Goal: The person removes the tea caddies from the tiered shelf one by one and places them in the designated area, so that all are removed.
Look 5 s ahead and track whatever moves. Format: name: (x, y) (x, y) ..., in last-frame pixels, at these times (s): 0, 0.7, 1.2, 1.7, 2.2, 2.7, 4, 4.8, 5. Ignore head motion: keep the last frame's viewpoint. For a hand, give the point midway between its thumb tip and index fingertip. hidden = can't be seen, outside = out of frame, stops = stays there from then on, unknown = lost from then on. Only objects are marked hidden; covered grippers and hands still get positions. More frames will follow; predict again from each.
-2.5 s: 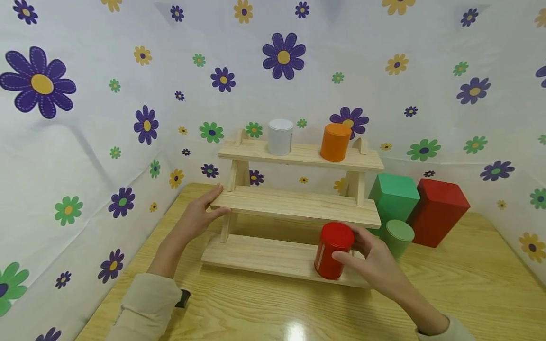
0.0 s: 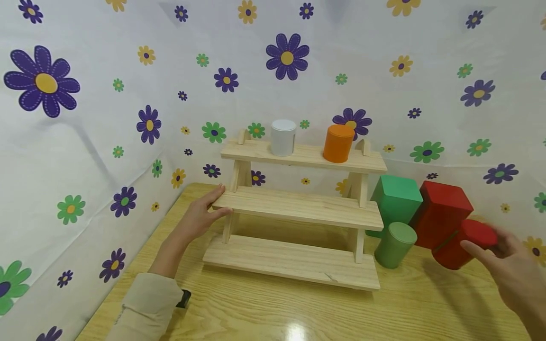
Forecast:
red cylindrical tea caddy: (462, 244) (449, 254) stops
right hand: (463, 230) (447, 239) (451, 240) (467, 232) (461, 218) (436, 202) (389, 154) (351, 141) (342, 140)

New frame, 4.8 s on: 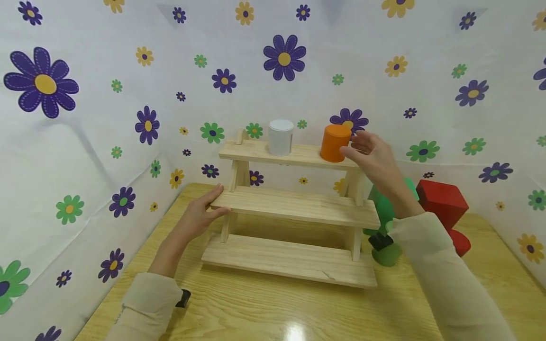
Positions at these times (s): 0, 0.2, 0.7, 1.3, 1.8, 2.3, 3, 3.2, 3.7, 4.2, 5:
orange cylindrical tea caddy: (335, 143) (336, 143) (336, 143) (349, 147) (378, 163) (407, 186) (444, 216) (447, 225) (425, 251) (407, 267) (400, 282)
right hand: (347, 141) (339, 140) (331, 136) (348, 138) (377, 151) (404, 173) (441, 202) (441, 211) (418, 239) (403, 257) (396, 273)

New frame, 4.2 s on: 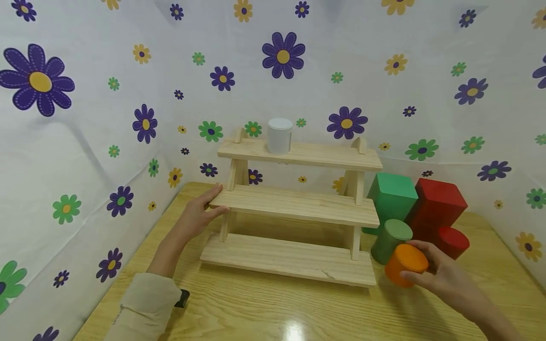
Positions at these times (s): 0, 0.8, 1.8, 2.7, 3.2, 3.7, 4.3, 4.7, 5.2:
orange cylindrical tea caddy: (406, 265) (396, 281) (392, 284) stops
right hand: (402, 256) (395, 271) (403, 256) (405, 221) (391, 208) (389, 200) (375, 189) (363, 176) (342, 168)

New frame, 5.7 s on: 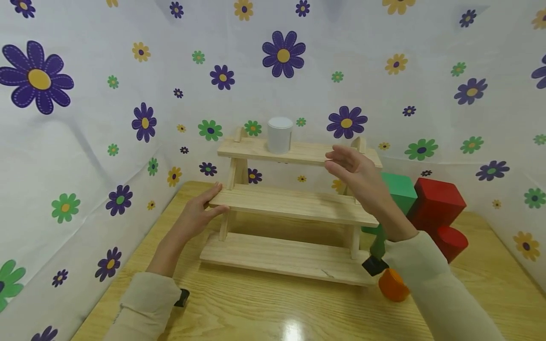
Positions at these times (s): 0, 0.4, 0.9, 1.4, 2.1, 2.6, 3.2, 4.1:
white cylindrical tea caddy: (279, 134) (279, 134) (279, 134) (280, 135) (294, 138) (323, 148) (363, 166) (414, 198)
right hand: (328, 156) (312, 146) (297, 135) (278, 130) (293, 132) (322, 140) (361, 157) (408, 186)

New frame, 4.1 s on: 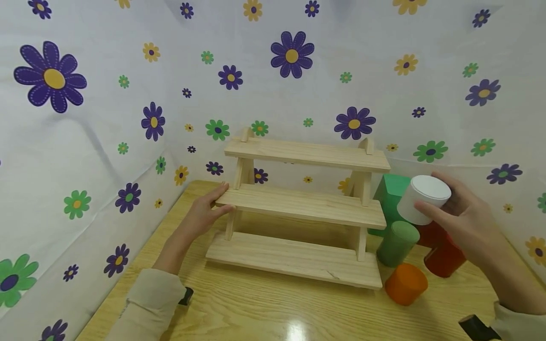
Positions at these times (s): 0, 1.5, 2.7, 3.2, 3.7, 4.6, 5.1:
white cylindrical tea caddy: (423, 200) (497, 249) (478, 283) (465, 289) (460, 290) (458, 289) hidden
right hand: (417, 188) (485, 230) (470, 267) (460, 275) (455, 278) (453, 280) unknown

